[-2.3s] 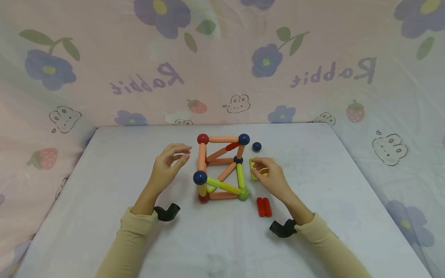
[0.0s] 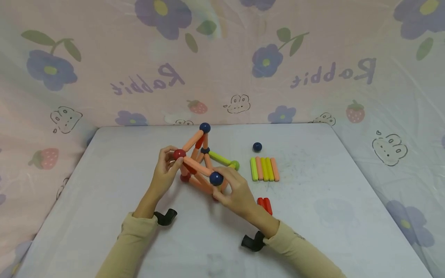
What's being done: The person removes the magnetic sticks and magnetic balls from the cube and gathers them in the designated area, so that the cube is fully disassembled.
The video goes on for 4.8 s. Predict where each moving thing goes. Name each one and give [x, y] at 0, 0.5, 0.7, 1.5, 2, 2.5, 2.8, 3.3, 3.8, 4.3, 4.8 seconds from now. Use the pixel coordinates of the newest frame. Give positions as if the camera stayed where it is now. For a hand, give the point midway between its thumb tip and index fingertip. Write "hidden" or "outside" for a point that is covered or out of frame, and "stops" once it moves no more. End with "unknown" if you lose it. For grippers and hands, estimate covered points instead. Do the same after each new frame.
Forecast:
dark blue magnetic ball: [216, 178] [227, 176] [231, 175] [237, 170] [237, 170] [237, 170] [242, 169] [242, 168] [266, 152] [270, 146] [267, 146]
long peach magnetic stick: [197, 166] [204, 170] [208, 171] [213, 171] stops
red magnetic ball: [179, 155] [182, 164] [185, 168] [190, 172] stops
long peach magnetic stick: [193, 141] [189, 147] [191, 147] stops
left hand: [181, 154] [185, 162] [192, 166] [200, 174] stops
right hand: [215, 179] [222, 175] [226, 174] [231, 173] [232, 170] [231, 170] [236, 167] [236, 168] [262, 153] [269, 144] [267, 144]

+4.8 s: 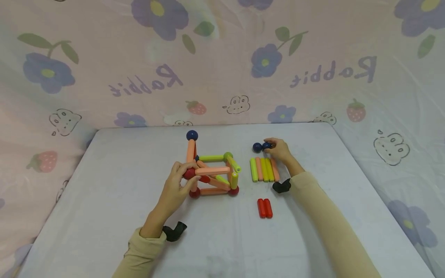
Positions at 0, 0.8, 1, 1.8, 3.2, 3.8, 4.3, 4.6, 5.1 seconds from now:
long peach magnetic stick: [213, 171] [212, 169] [213, 170] [213, 172] [210, 171] [227, 176] [260, 170] [273, 170] [281, 166]
right hand: [267, 145] [269, 147] [268, 145] [268, 142] [200, 175] [220, 180] [253, 173] [269, 169] [279, 161]

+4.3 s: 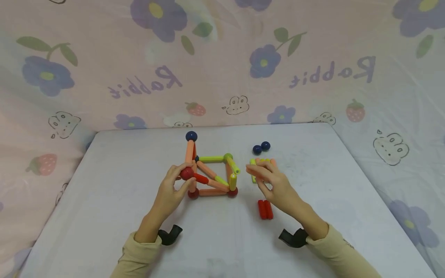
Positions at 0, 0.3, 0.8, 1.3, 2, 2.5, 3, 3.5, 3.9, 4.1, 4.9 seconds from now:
long peach magnetic stick: [260, 171] [273, 171] [281, 167] stops
long yellow magnetic stick: [233, 182] [233, 182] [233, 182] [233, 182] [233, 182] [232, 181] [233, 181] [235, 183] [237, 183] [241, 178] [272, 162]
right hand: [254, 174] [269, 170] [279, 162] [282, 162] [283, 162] [264, 175] [235, 187] [234, 191] [235, 190] [239, 186] [275, 170]

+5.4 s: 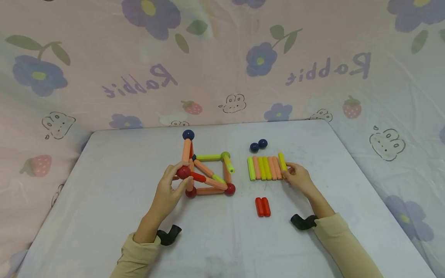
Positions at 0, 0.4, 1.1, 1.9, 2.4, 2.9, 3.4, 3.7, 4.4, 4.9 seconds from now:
short lime green magnetic stick: [231, 168] [230, 167] [230, 168] [239, 170] [265, 189] [273, 205] stops
right hand: [286, 169] [287, 170] [237, 172] [237, 171] [265, 184] [274, 200] [272, 196] [255, 180] [228, 157] [230, 159]

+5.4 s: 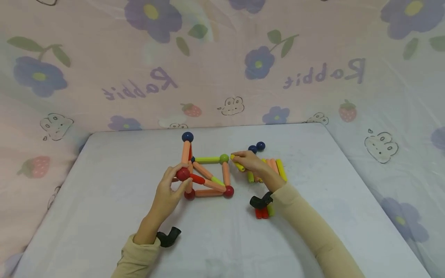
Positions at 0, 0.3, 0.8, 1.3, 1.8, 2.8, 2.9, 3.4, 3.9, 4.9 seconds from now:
magnetic stick-and-ball cube frame: [205, 175] [205, 175] [205, 175] [205, 174] [205, 174] [205, 174] [205, 174] [202, 175] [202, 177] [215, 183]
long yellow magnetic stick: [238, 164] [248, 164] [277, 162] [288, 169] stops
red magnetic ball: [183, 174] [183, 175] [183, 174] [183, 174] [182, 173] [182, 175] [182, 174] [186, 183] [207, 184] [239, 177]
long peach magnetic stick: [186, 154] [186, 154] [186, 154] [186, 154] [186, 154] [186, 154] [185, 154] [183, 162] [190, 171] [215, 179]
left hand: [191, 174] [191, 174] [191, 173] [191, 174] [184, 167] [188, 135] [187, 135] [180, 142] [176, 156] [200, 182]
right hand: [234, 158] [246, 157] [276, 154] [288, 162] [288, 162] [183, 177] [182, 177] [186, 184] [206, 187] [234, 179]

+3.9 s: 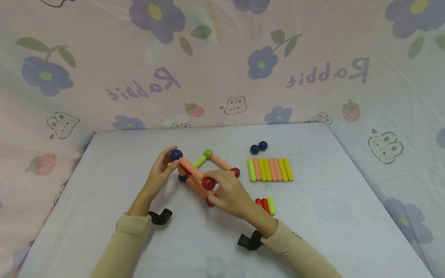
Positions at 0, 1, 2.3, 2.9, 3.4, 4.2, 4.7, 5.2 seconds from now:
magnetic stick-and-ball cube frame: [204, 175] [216, 182] stops
red magnetic ball: [209, 182] [241, 176] [255, 166] [277, 147] [275, 145] stops
long peach magnetic stick: [192, 169] [216, 178] [217, 177] [217, 177] [217, 176] [217, 177] [217, 177] [213, 178]
left hand: [179, 155] [202, 181] stops
right hand: [208, 185] [236, 178] [250, 164] [277, 147] [277, 145] [278, 144] [237, 164] [203, 185]

